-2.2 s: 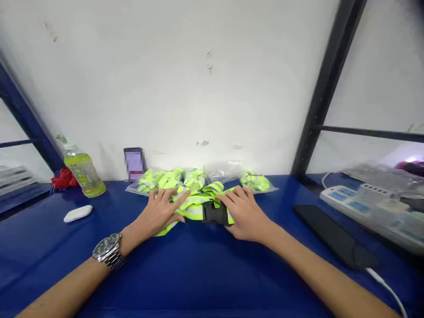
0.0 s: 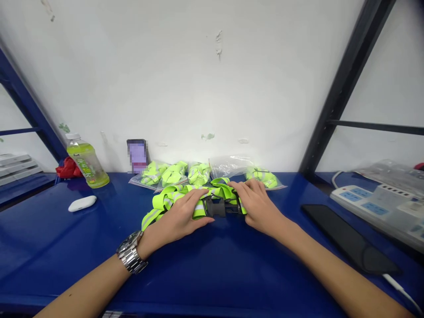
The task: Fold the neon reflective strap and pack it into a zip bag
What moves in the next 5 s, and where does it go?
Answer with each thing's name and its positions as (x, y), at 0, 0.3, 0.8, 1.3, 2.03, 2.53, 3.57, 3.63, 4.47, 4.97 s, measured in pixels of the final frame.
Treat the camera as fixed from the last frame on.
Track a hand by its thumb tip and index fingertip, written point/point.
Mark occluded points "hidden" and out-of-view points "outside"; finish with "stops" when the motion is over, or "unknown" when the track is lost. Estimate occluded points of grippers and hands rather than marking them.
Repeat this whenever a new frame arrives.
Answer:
neon reflective strap with black buckle: (195, 201) (195, 202) (193, 204) (194, 207) (203, 182) (213, 187) (204, 202) (204, 203) (203, 199) (204, 199)
left hand: (211, 220)/(211, 192) (210, 222)/(211, 191) (216, 228)/(219, 195) (234, 237)/(230, 239) (208, 162)/(202, 164) (216, 177)/(212, 173) (188, 217)/(205, 208) (190, 217)/(207, 208) (204, 216)/(221, 216) (212, 233)/(212, 220)
right hand: (252, 207)/(228, 185) (251, 210)/(232, 178) (237, 217)/(221, 182) (223, 211)/(221, 179) (208, 236)/(205, 226) (228, 174)/(226, 172) (226, 211)/(217, 208) (225, 213)/(214, 209) (202, 221)/(203, 215) (216, 219)/(208, 210)

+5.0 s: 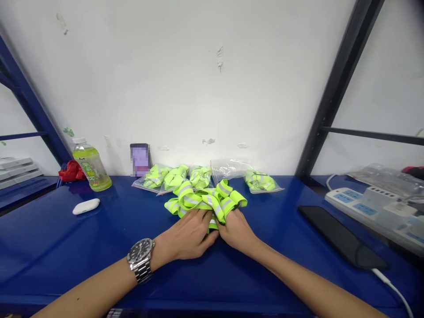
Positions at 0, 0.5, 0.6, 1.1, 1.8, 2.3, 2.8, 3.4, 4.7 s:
neon reflective strap with black buckle: (206, 201) (208, 209) (209, 211) (207, 207) (206, 204) (207, 205) (207, 204) (205, 205) (209, 208)
left hand: (215, 233)/(215, 221) (210, 238)/(207, 237) (206, 237)/(207, 237) (221, 238)/(226, 230) (209, 233)/(214, 229) (208, 228)/(203, 237) (206, 239)/(207, 230) (201, 235)/(206, 231) (206, 217)/(197, 219)
right hand: (218, 220)/(210, 212) (213, 238)/(208, 223) (210, 244)/(205, 225) (204, 230)/(197, 226) (216, 239)/(206, 221) (216, 238)/(215, 220) (215, 238)/(218, 227) (215, 237)/(215, 224) (213, 237)/(211, 215)

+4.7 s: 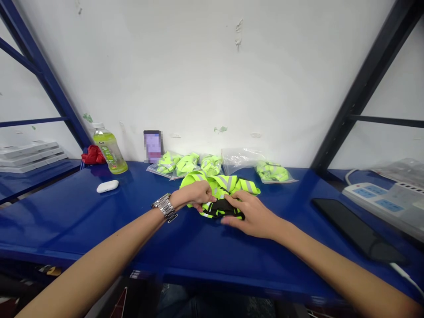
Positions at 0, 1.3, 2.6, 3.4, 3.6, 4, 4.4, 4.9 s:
neon reflective strap with black buckle: (220, 193) (221, 195) (221, 199) (216, 197) (213, 197) (219, 200) (209, 193) (206, 191)
left hand: (217, 202)/(208, 202) (214, 191)/(212, 198) (215, 198)/(213, 181) (195, 201)/(210, 182) (184, 182)/(200, 178) (207, 187)/(207, 181) (226, 221)/(225, 201) (225, 206)/(224, 203)
right hand: (224, 219)/(223, 200) (234, 194)/(234, 201) (225, 215)/(225, 203) (224, 217)/(226, 207) (226, 219)/(226, 207) (230, 219)/(226, 205) (231, 215)/(232, 205) (233, 206)/(232, 197)

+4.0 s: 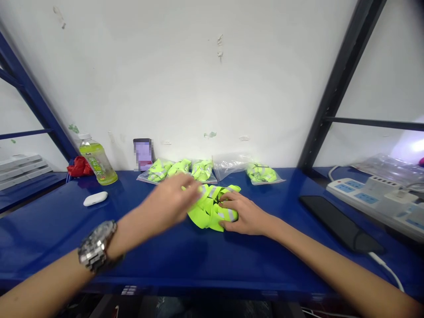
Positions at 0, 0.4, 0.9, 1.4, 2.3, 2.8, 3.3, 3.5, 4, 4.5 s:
neon reflective strap with black buckle: (209, 206) (200, 200) (197, 198) (199, 205) (197, 201) (212, 204) (221, 213) (221, 213) (224, 211) (217, 204)
left hand: (196, 194)/(197, 188) (218, 226)/(217, 206) (216, 212)/(215, 208) (211, 201)/(213, 204) (220, 194)/(218, 197) (223, 213)/(233, 204) (222, 211)/(235, 204) (227, 236)/(234, 204) (232, 246)/(231, 209) (226, 219)/(223, 218)
right hand: (221, 225)/(218, 211) (223, 220)/(223, 210) (224, 211)/(223, 201) (227, 204)/(233, 209) (220, 213)/(222, 199) (220, 239)/(241, 231) (234, 251)/(227, 208) (231, 242)/(227, 217) (244, 246)/(229, 218) (232, 217)/(238, 221)

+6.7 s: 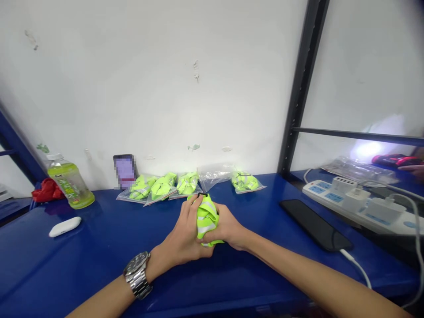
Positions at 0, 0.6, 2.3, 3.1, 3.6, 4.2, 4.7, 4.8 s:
neon reflective strap with black buckle: (207, 220) (212, 211) (214, 211) (196, 182) (200, 190) (205, 189) (211, 193) (213, 192)
left hand: (208, 244)/(203, 196) (214, 234)/(207, 186) (228, 228)/(215, 195) (207, 184)/(189, 173) (214, 191)/(205, 185) (225, 197)/(212, 184) (232, 206)/(226, 194) (233, 207)/(225, 192)
right hand: (199, 243)/(198, 212) (204, 231)/(204, 195) (215, 217)/(209, 202) (195, 216)/(204, 186) (209, 213)/(210, 210) (213, 209)/(210, 183) (208, 206)/(206, 192) (208, 204)/(206, 192)

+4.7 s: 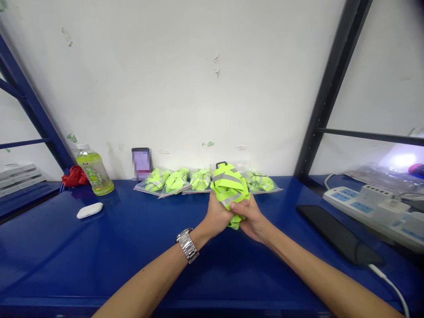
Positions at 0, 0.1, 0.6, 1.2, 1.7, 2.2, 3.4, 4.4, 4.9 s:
neon reflective strap with black buckle: (230, 191) (231, 190) (235, 191) (245, 186) (242, 183) (260, 178) (234, 199) (226, 219) (225, 222)
empty clear zip bag: (233, 170) (233, 170) (233, 170) (233, 170) (233, 170) (233, 171) (214, 164) (185, 194) (178, 204)
left hand: (252, 206)/(245, 193) (252, 207)/(243, 191) (249, 214)/(246, 192) (228, 202)/(231, 197) (229, 201)/(223, 201) (217, 178)/(224, 177) (217, 173)/(215, 174) (211, 235)/(222, 199) (212, 231)/(222, 206)
right hand: (228, 203)/(225, 189) (227, 202)/(224, 189) (232, 205)/(229, 185) (240, 191)/(240, 183) (235, 189)/(239, 183) (252, 180)/(256, 179) (232, 206)/(232, 203) (225, 225)/(223, 223) (221, 226)/(221, 206)

